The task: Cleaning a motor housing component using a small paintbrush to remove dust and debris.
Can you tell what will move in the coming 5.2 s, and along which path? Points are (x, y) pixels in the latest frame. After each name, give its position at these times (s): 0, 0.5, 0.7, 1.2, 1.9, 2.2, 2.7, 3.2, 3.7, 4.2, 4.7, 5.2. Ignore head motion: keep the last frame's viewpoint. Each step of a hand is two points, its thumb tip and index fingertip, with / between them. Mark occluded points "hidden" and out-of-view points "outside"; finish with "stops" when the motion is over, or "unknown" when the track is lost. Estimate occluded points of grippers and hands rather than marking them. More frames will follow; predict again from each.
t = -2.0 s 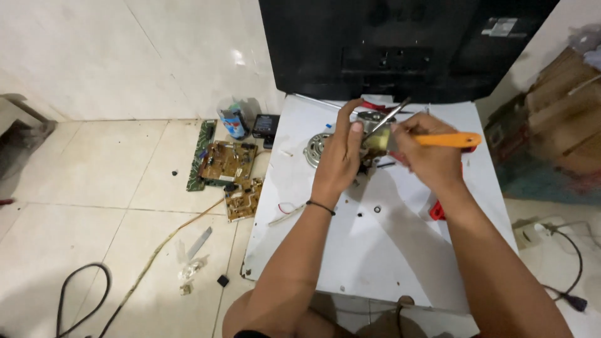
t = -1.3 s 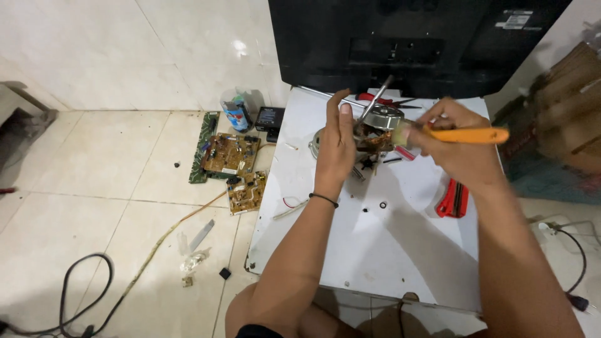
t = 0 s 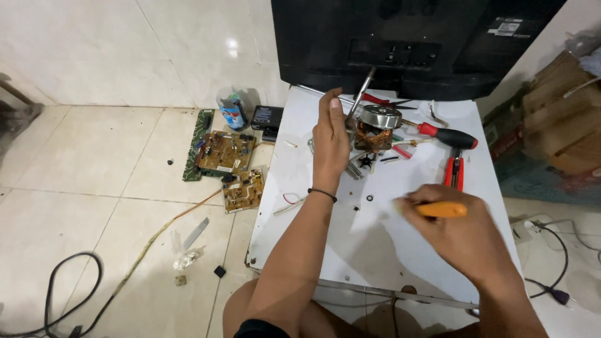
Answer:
orange-handled paintbrush: (432, 208) (428, 233) (491, 244) (448, 273) (577, 206) (455, 189) (493, 169) (537, 140) (491, 177) (553, 166) (533, 146) (426, 119)
red utility knife: (454, 176) (454, 176) (454, 176) (454, 176) (454, 176) (465, 178) (419, 175) stops
left hand: (333, 102)/(341, 91) (334, 102)/(341, 91) (332, 100)/(341, 89) (332, 101)/(342, 90) (335, 97)/(347, 86) (333, 95)/(343, 87) (328, 93)/(343, 88) (333, 95)/(344, 86) (335, 97)/(348, 88) (337, 98)/(351, 91) (332, 97)/(346, 89) (351, 115)/(360, 88)
right hand: (404, 209)/(410, 206) (406, 239)/(403, 238) (451, 235)/(451, 236) (413, 277)/(413, 274) (547, 196)/(558, 185) (448, 193)/(442, 169) (469, 161)/(461, 168) (518, 134)/(525, 140) (466, 187)/(458, 187) (519, 164)/(521, 163) (505, 137)/(586, 137) (439, 88)/(413, 108)

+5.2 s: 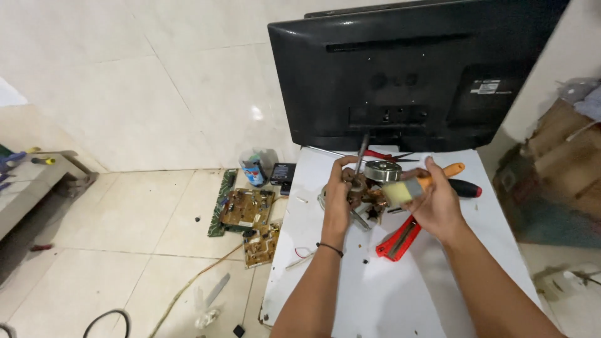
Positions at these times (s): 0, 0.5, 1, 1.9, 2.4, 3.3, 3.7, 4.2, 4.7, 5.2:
orange-handled paintbrush: (423, 182) (423, 178) (429, 177) (404, 190) (400, 192) (401, 198) (406, 195) (389, 207) (415, 186) (408, 190)
motor rotor with steel shaft: (355, 183) (358, 177) (360, 182) (365, 178) (366, 179) (348, 178) (339, 172) (340, 173) (352, 179) (354, 177)
left hand: (351, 184)/(358, 160) (360, 196)/(356, 153) (363, 199)/(359, 156) (368, 175)/(368, 170) (374, 179)/(368, 172) (357, 170)/(353, 178) (343, 164)/(344, 172) (329, 166)/(340, 174) (343, 170)/(338, 165) (342, 171)/(345, 156)
right hand: (430, 155)/(409, 173) (407, 170)/(402, 169) (413, 164)/(408, 164) (377, 191)/(374, 193) (372, 196)/(381, 190) (377, 195)/(390, 190) (379, 203)/(385, 192) (378, 229)/(392, 224) (397, 183)/(396, 162) (386, 184)/(381, 179)

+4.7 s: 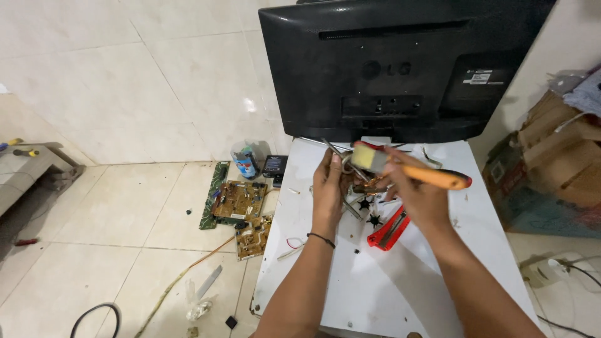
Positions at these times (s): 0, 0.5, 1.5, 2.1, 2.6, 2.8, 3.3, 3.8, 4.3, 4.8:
orange-handled paintbrush: (408, 170) (401, 174) (413, 172) (403, 178) (407, 177) (403, 177) (420, 168) (427, 164) (427, 163) (413, 169)
left hand: (336, 155)/(331, 150) (335, 156)/(338, 140) (344, 155)/(350, 145) (345, 155)/(353, 147) (346, 155)/(352, 146) (346, 155)/(354, 145) (354, 158)/(362, 144) (354, 164)/(357, 137) (350, 170)/(360, 139) (350, 159)/(345, 137)
right hand: (390, 167)/(390, 146) (379, 168)/(374, 163) (399, 163)/(390, 153) (388, 172)/(381, 184) (391, 172)/(385, 182) (389, 170)/(383, 186) (408, 162)/(396, 168) (417, 154)/(399, 159) (416, 150)/(401, 146) (406, 156)/(392, 166)

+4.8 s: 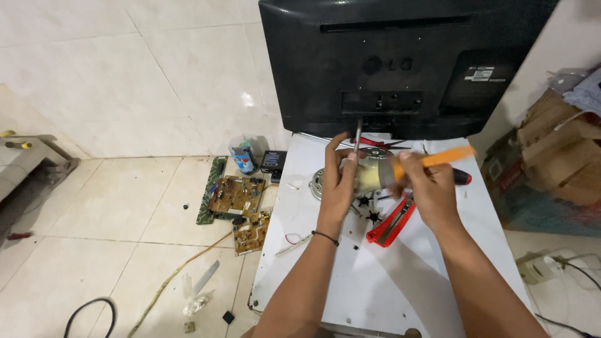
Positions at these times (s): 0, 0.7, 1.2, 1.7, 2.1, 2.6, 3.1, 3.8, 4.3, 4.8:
orange-handled paintbrush: (413, 166) (414, 167) (423, 168) (440, 157) (438, 156) (434, 156) (427, 161) (448, 153) (424, 165) (429, 164)
motor rotor with steel shaft: (353, 164) (360, 168) (362, 169) (364, 169) (364, 170) (363, 171) (353, 177) (423, 155) (413, 171) (414, 173)
silver motor housing cap: (377, 155) (377, 155) (377, 155) (377, 155) (377, 155) (377, 155) (377, 155) (374, 160) (373, 160) (355, 147)
left hand: (351, 156)/(345, 134) (357, 155)/(362, 147) (361, 156)/(366, 146) (367, 163)/(373, 158) (367, 163)/(367, 154) (365, 163)/(366, 156) (346, 153)/(358, 152) (372, 167)/(358, 148) (368, 173)/(365, 155) (341, 157)/(338, 144)
right hand: (406, 154)/(392, 164) (403, 157)/(395, 170) (415, 155)/(402, 172) (425, 147)/(422, 132) (424, 144)/(421, 133) (420, 147)/(416, 139) (415, 144)/(406, 156) (414, 151)/(422, 152) (402, 181)/(425, 172) (406, 181)/(435, 170)

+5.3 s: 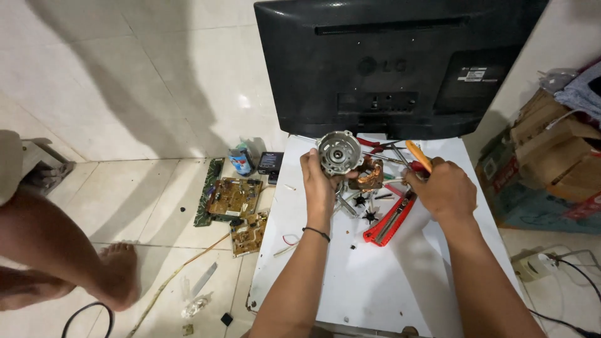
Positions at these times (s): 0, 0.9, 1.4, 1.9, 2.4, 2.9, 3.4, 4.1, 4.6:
orange-handled paintbrush: (425, 163) (387, 177) (401, 170) (393, 174) (402, 168) (395, 171) (394, 175) (408, 167) (405, 169)
motor rotor with steel shaft: (411, 171) (404, 159) (404, 159) (404, 159) (404, 159) (404, 159) (404, 159) hidden hidden
silver motor housing cap: (338, 153) (349, 167) (354, 168) (353, 170) (354, 172) (355, 174) (353, 172) stops
left hand: (312, 145)/(322, 148) (332, 154)/(351, 139) (337, 159)/(358, 144) (342, 157)/(365, 149) (340, 153)/(359, 147) (344, 157)/(365, 151) (336, 155)/(352, 151) (336, 153)/(358, 142) (335, 154)/(363, 142)
right hand: (409, 175)/(433, 169) (372, 175)/(366, 154) (384, 163)/(380, 157) (372, 169)/(366, 163) (383, 166)/(378, 150) (378, 168)/(377, 169) (379, 175)/(374, 184) (393, 163)/(384, 165) (387, 162)/(377, 156)

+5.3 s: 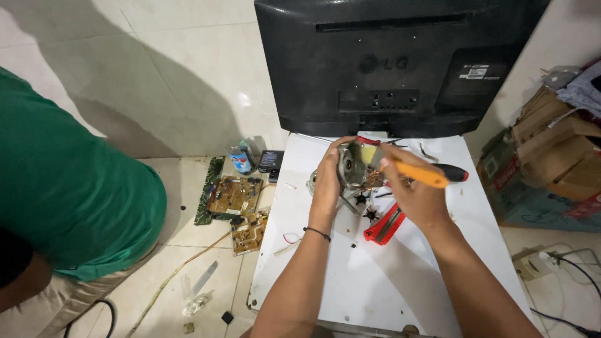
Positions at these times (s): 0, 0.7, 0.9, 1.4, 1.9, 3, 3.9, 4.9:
orange-handled paintbrush: (404, 167) (409, 163) (411, 164) (409, 163) (406, 165) (427, 154) (399, 176) (407, 171)
silver motor housing cap: (352, 165) (358, 167) (358, 167) (357, 167) (357, 166) (344, 163) (354, 156) (348, 149)
left hand: (335, 153)/(358, 138) (342, 155)/(365, 143) (338, 154)/(364, 142) (339, 154)/(362, 143) (340, 155)/(363, 142) (335, 150)/(345, 135) (342, 149)/(337, 143) (345, 151)/(338, 141)
right hand: (383, 161)/(381, 148) (390, 157)/(380, 152) (393, 155)/(382, 155) (389, 157)/(380, 144) (389, 156)/(383, 148) (421, 146)/(405, 136) (380, 174)/(375, 173) (390, 171)/(382, 167)

